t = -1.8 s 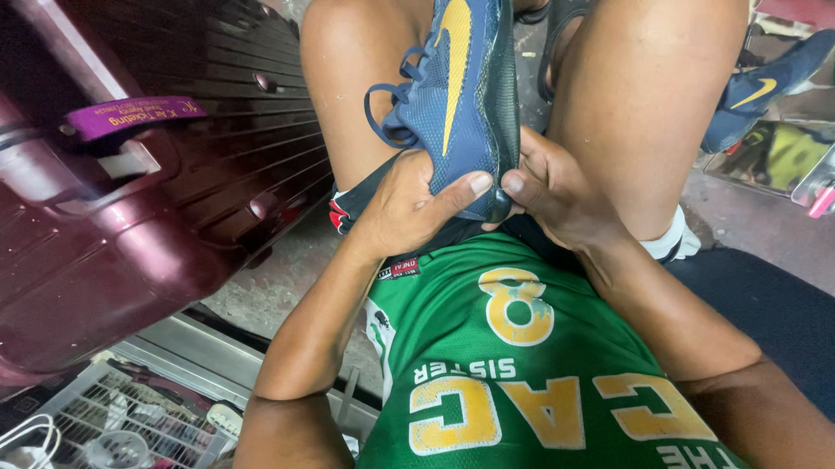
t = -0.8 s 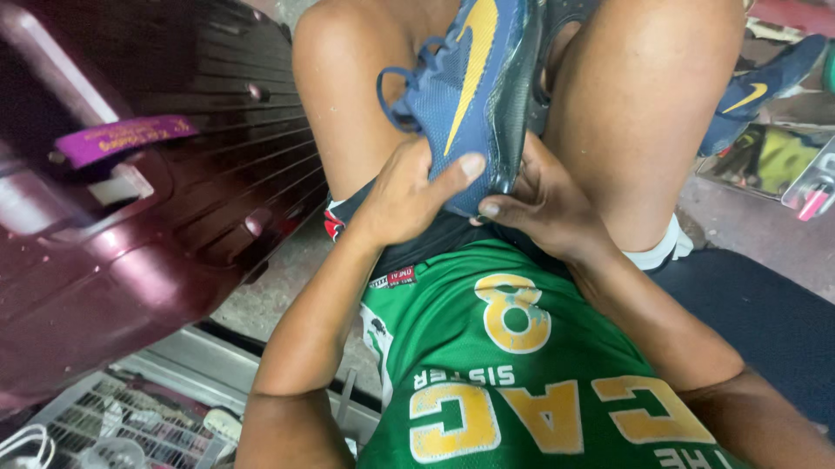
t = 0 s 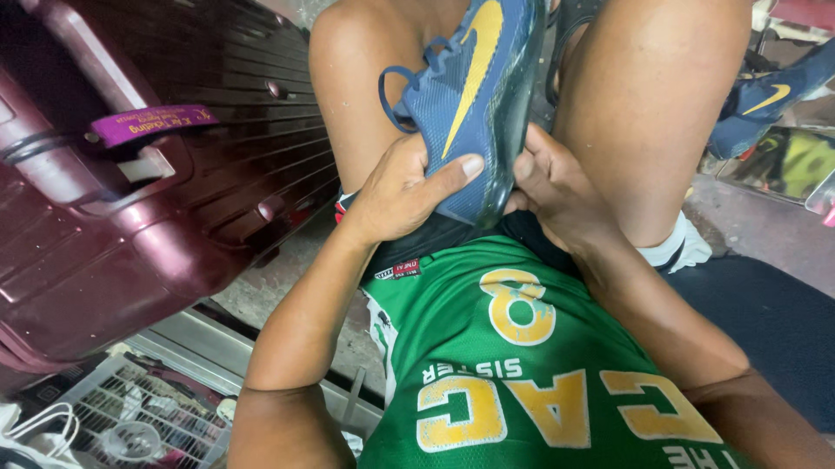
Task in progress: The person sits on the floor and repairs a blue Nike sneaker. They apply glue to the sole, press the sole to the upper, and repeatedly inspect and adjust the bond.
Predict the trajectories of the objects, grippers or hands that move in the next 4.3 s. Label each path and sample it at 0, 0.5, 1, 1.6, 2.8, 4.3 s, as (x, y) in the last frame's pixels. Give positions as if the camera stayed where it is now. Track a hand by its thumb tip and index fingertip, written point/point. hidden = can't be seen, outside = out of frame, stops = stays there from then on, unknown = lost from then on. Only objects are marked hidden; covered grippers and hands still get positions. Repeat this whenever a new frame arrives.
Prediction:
blue Nike sneaker with yellow swoosh: (480, 94) (502, 50) (504, 43) (484, 52) (456, 71) (510, 43)
left hand: (476, 167)/(487, 146) (448, 160)/(457, 126) (460, 154)/(476, 112) (467, 177)/(467, 155) (476, 173)/(473, 152) outside
right hand: (518, 152)/(479, 125) (498, 162)/(478, 96) (497, 164)/(502, 64) (500, 163)/(497, 91) (548, 107)/(529, 83) (545, 144)/outside

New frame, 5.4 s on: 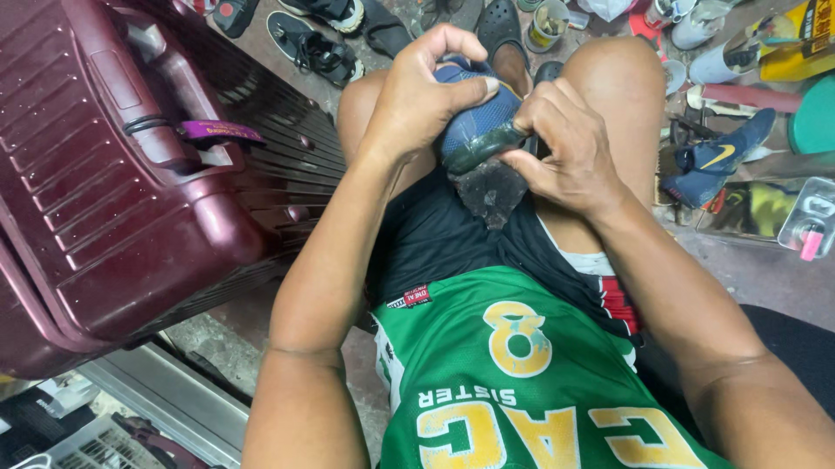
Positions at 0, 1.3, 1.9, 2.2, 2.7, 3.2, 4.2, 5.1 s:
blue Nike sneaker with yellow swoosh: (476, 117) (491, 44) (484, 51) (494, 53) (476, 64) (504, 104) (494, 117) (506, 136)
left hand: (491, 89)/(479, 59) (508, 99)/(488, 98) (496, 106)/(477, 98) (522, 119)/(501, 110) (510, 106)/(491, 106) (476, 66)/(450, 65) (478, 47)/(452, 21) (530, 113)/(531, 48)
right hand: (498, 156)/(526, 129) (548, 142)/(518, 182) (554, 136)/(522, 177) (524, 162)/(503, 192) (541, 157)/(509, 183) (533, 168)/(509, 197) (551, 217)/(535, 251) (552, 217)/(543, 201)

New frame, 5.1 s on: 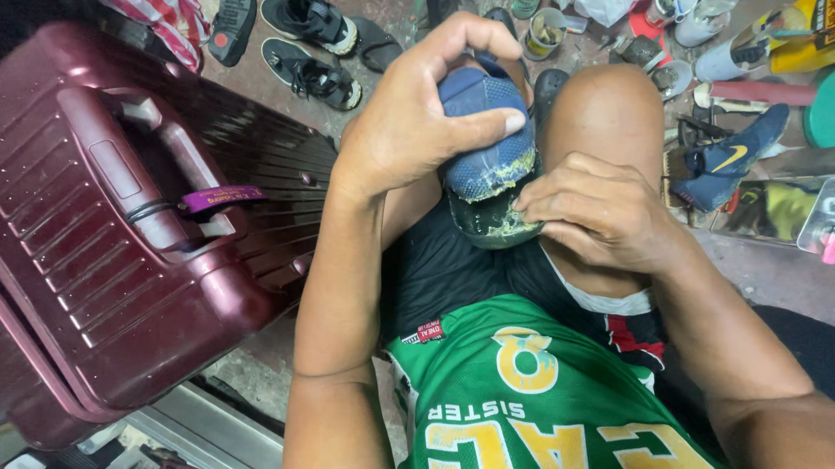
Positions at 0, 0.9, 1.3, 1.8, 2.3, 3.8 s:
blue Nike sneaker with yellow swoosh: (491, 150) (456, 209) (451, 205) (451, 206) (450, 209) (425, 215)
left hand: (512, 128)/(511, 61) (464, 174)/(462, 147) (469, 204)/(468, 168) (474, 217)/(471, 180) (475, 218)/(476, 181) (429, 298)/(398, 204)
right hand: (543, 228)/(532, 213) (536, 294)/(523, 273) (501, 281)/(507, 255) (506, 257)/(512, 252) (501, 256)/(509, 255) (481, 275)/(466, 286)

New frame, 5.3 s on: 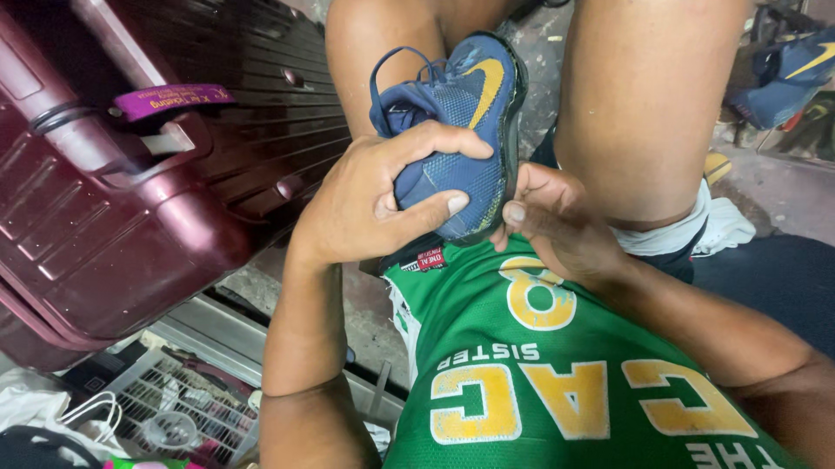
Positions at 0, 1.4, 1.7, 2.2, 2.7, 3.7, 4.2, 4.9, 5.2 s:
blue Nike sneaker with yellow swoosh: (459, 137) (504, 95) (501, 102) (495, 100) (482, 102) (465, 123) (484, 111) (494, 119) (491, 122)
left hand: (457, 203)/(473, 155) (499, 194)/(525, 151) (500, 189)/(518, 148) (487, 188)/(504, 142) (474, 205)/(492, 162) (440, 212)/(441, 138) (490, 186)/(469, 115) (480, 197)/(463, 127) (469, 189)/(464, 125)
right hand: (512, 208)/(505, 207) (523, 218)/(547, 184) (519, 223)/(550, 183) (509, 229)/(540, 185) (516, 206)/(538, 201) (494, 187)/(510, 166) (500, 184)/(510, 164) (507, 175)/(531, 158) (506, 173)/(528, 159)

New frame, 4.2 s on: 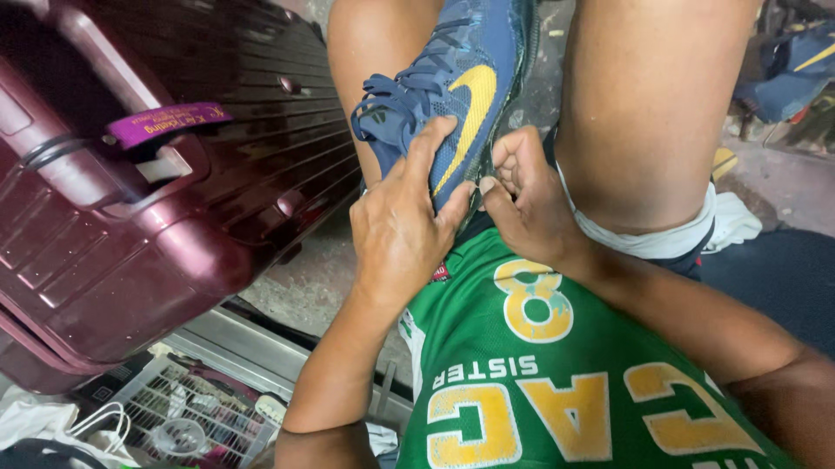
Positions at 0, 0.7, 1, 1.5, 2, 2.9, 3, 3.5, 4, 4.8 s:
blue Nike sneaker with yellow swoosh: (463, 107) (474, 114) (471, 117) (464, 122) (466, 120) (481, 110) (474, 108) (469, 101) (475, 84) (483, 101)
left hand: (473, 184)/(445, 113) (464, 196)/(442, 125) (452, 189)/(443, 122) (461, 206)/(441, 125) (447, 196)/(444, 130) (473, 198)/(450, 145) (470, 197)/(445, 148) (463, 192)/(415, 134) (500, 136)/(439, 43) (511, 127)/(448, 42)
right hand: (485, 179)/(494, 158) (491, 171)/(514, 153) (490, 169)/(512, 153) (483, 173)/(506, 161) (478, 178)/(508, 153) (486, 162)/(528, 145) (496, 157)/(525, 144) (514, 149)/(528, 127) (514, 149)/(519, 123) (503, 128)/(513, 142)

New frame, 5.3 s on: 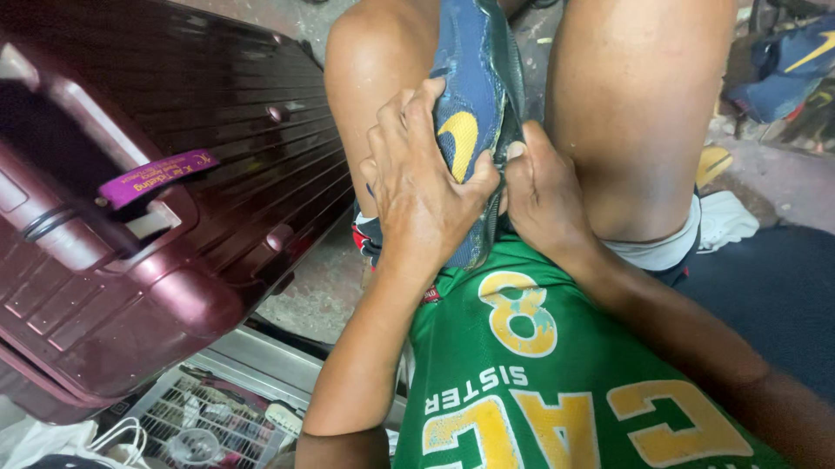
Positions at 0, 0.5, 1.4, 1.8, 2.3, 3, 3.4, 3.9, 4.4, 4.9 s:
blue Nike sneaker with yellow swoosh: (470, 130) (467, 137) (446, 147) (453, 144) (449, 143) (446, 137) (443, 143) (447, 144) (451, 141) (460, 148)
left hand: (489, 161)/(432, 76) (479, 162)/(442, 83) (433, 203)/(434, 187) (440, 212)/(439, 203) (438, 206)/(445, 200) (462, 216)/(448, 185) (474, 210)/(438, 180) (475, 207)/(462, 172) (481, 199)/(464, 170) (461, 226)/(458, 206)
right hand: (511, 147)/(511, 154) (507, 150)/(500, 166) (470, 194)/(484, 165) (465, 205)/(471, 161) (459, 210)/(488, 173) (483, 199)/(511, 205) (488, 211)/(512, 214) (496, 206)/(516, 215) (498, 199)/(519, 212) (492, 210)/(515, 215)

